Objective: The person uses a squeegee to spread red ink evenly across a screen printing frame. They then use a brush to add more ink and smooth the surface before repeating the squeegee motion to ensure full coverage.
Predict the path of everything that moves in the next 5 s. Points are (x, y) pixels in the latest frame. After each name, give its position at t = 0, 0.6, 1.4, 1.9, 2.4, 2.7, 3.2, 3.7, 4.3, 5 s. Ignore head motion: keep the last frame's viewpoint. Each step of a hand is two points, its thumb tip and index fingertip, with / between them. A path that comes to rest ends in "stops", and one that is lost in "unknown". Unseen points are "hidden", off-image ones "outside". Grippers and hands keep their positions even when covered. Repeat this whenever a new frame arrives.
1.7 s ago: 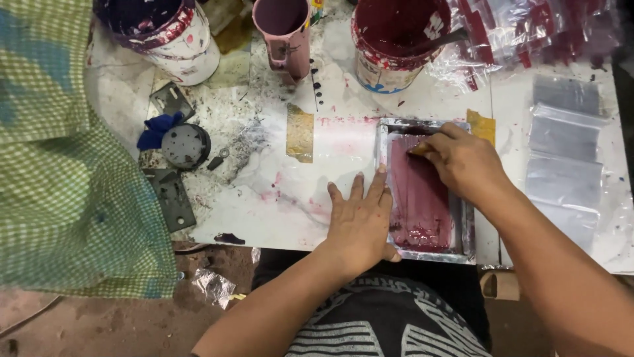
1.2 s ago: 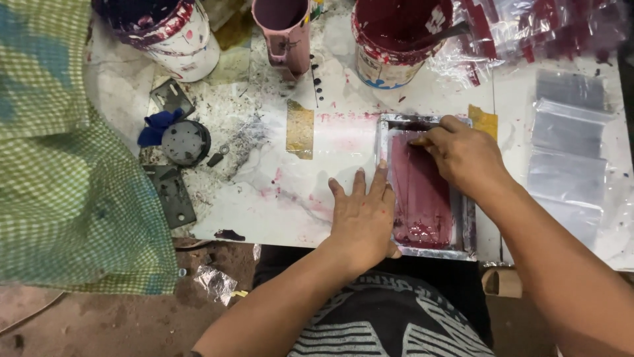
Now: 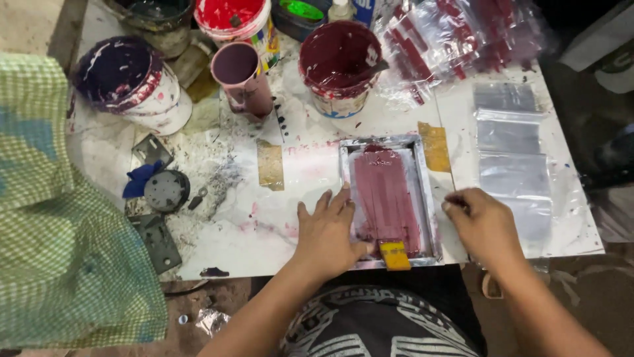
metal screen printing frame: (388, 202) (391, 201) (390, 200) (372, 199) (330, 207) (332, 207) (334, 209) (334, 208) (339, 208) (354, 203)
clear plastic bag with red printed stripes: hidden hidden hidden hidden (396, 200) (396, 200) (397, 203) (403, 198) (415, 199) (416, 199)
left hand: (371, 245)/(354, 206) (361, 203)/(342, 209) (345, 200)/(337, 205) (325, 203)/(316, 204) (287, 214)/(281, 216) (285, 213)/(277, 222) (290, 213)/(283, 214) (288, 213)/(280, 222) (297, 210)/(288, 217) (312, 207)/(305, 215)
right hand: (447, 205)/(449, 199) (438, 191)/(446, 194) (439, 190)/(447, 194) (441, 189)/(449, 192) (444, 210)/(430, 205) (443, 208)/(439, 194) (432, 212)/(429, 197) (436, 215)/(435, 190) (440, 211)/(444, 190) (425, 256)/(426, 232)

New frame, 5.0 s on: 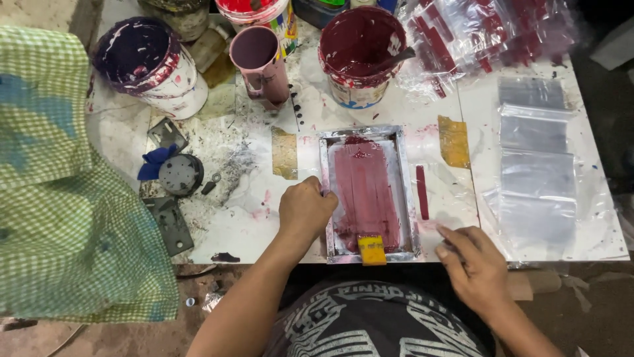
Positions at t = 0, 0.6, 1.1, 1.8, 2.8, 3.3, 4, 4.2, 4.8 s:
right hand: (440, 251)/(442, 227) (438, 266)/(438, 244) (432, 268)/(433, 246) stops

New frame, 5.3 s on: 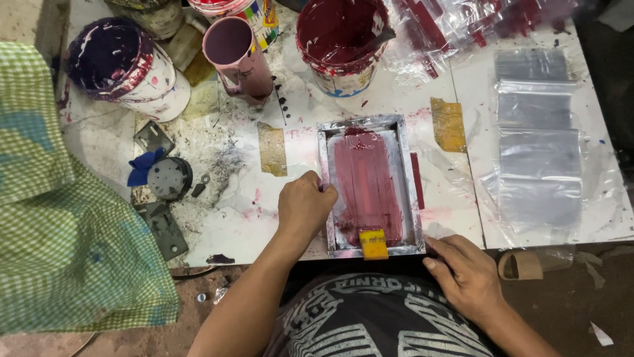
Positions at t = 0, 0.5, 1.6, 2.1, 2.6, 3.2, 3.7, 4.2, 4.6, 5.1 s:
yellow squeegee: (373, 244) (373, 244) (373, 244) (373, 244) (373, 244) (371, 241) (367, 232) (370, 233) (369, 139) (364, 139)
right hand: (428, 260)/(427, 236) (426, 253)/(426, 237) (444, 225)/(445, 199) (450, 219)/(446, 199) (450, 220)/(444, 202) (371, 267)/(370, 236) (370, 240)/(364, 229) (376, 237)/(378, 233) (366, 144)/(369, 139) (362, 144)/(363, 143)

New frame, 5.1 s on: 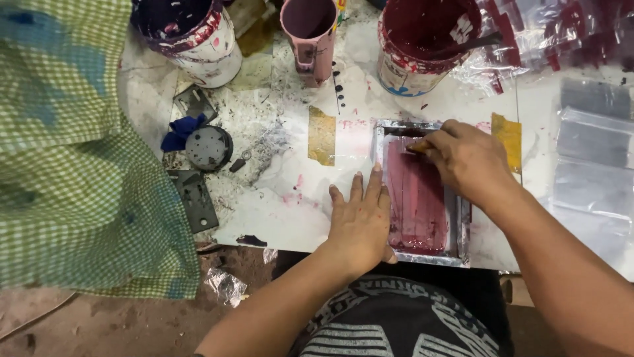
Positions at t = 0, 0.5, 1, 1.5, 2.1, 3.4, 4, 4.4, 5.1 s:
yellow squeegee: (420, 146) (425, 140) (417, 190) (426, 143) (418, 147) (423, 147) (416, 248) (418, 138) (419, 222)
right hand: (424, 151)/(423, 149) (432, 145)/(430, 139) (430, 199)/(428, 199) (433, 152)/(432, 147) (424, 151)/(423, 145) (424, 154)/(425, 147) (438, 255)/(429, 250) (423, 143)/(423, 137) (428, 219)/(428, 216)

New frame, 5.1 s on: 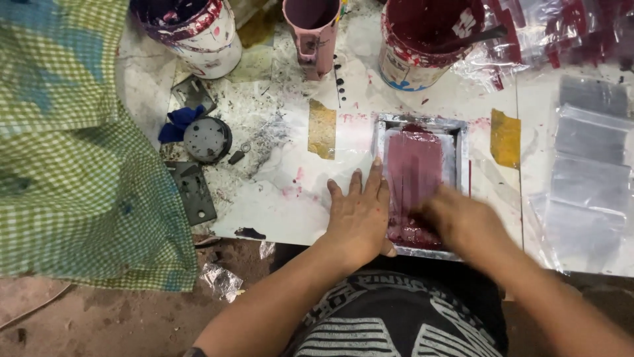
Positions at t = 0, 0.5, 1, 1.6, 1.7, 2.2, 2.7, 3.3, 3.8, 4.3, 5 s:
yellow squeegee: (417, 215) (416, 140) (417, 147) (419, 214) (426, 170) (417, 141) (410, 196) (416, 246) (366, 250) stops
left hand: (389, 256)/(382, 184) (388, 256)/(381, 183) (389, 256)/(382, 184) (389, 256)/(383, 184) (389, 256)/(382, 184) (388, 255)/(382, 184) (388, 256)/(381, 183) (394, 255)/(383, 180) (383, 192)/(370, 169) (382, 188)/(363, 179) (375, 189)/(363, 193)
right hand: (426, 212)/(426, 209) (422, 143)/(422, 137) (422, 150)/(421, 144) (429, 214)/(429, 211) (431, 175)/(433, 168) (423, 146)/(422, 141) (425, 206)/(420, 200) (420, 268)/(417, 244) (512, 224)/(517, 207) (517, 219)/(517, 202) (511, 220)/(511, 205)

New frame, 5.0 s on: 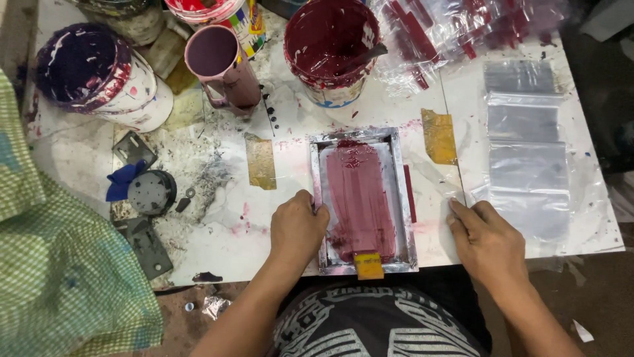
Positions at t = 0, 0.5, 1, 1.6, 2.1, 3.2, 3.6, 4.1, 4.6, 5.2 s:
metal screen printing frame: (363, 200) (349, 197) (300, 209) (307, 211) (306, 211) (310, 208) stops
left hand: (320, 209)/(311, 214) (303, 206)/(300, 211) (258, 220)/(250, 224) (266, 222)/(260, 225) (265, 219)/(258, 221) (270, 215)/(265, 220) stops
right hand: (455, 216)/(453, 200) (455, 216)/(454, 200) (457, 216)/(457, 198) (425, 242)/(424, 220) (370, 282)/(366, 260) (370, 283)/(366, 262) (372, 283)/(367, 258) stops

